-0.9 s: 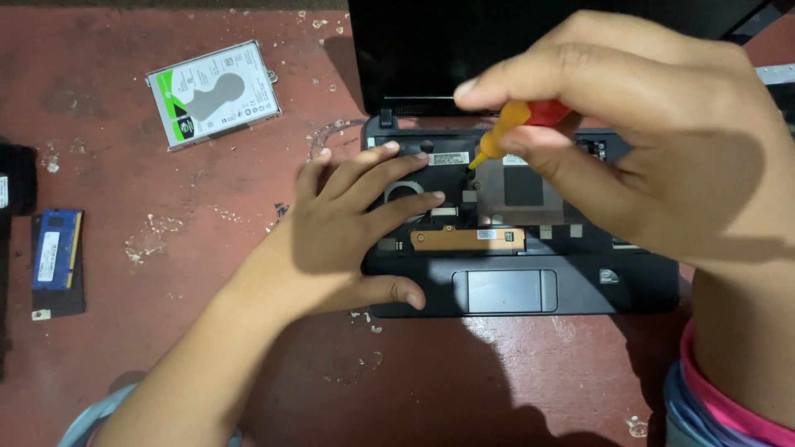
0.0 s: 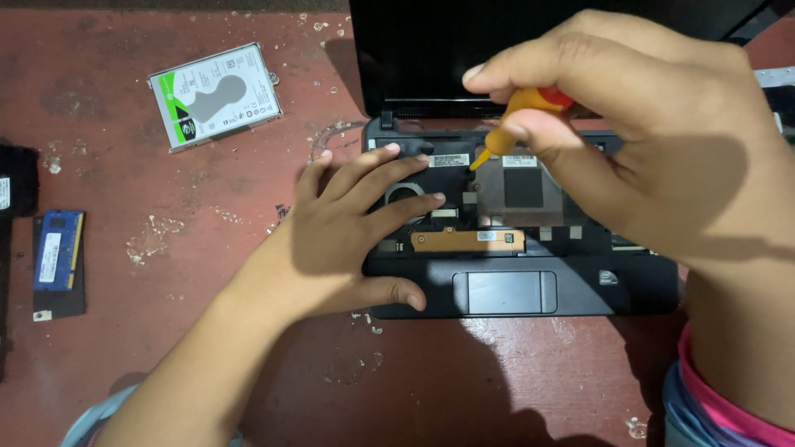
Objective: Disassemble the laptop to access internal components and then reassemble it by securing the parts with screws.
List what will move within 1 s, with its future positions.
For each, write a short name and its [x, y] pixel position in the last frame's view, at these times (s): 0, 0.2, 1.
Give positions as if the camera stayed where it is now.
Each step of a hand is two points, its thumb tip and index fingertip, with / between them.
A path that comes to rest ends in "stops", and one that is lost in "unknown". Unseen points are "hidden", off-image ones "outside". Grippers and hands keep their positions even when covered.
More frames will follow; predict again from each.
right hand: [513, 103]/[480, 77] [480, 119]/[490, 96] [507, 98]/[505, 96]

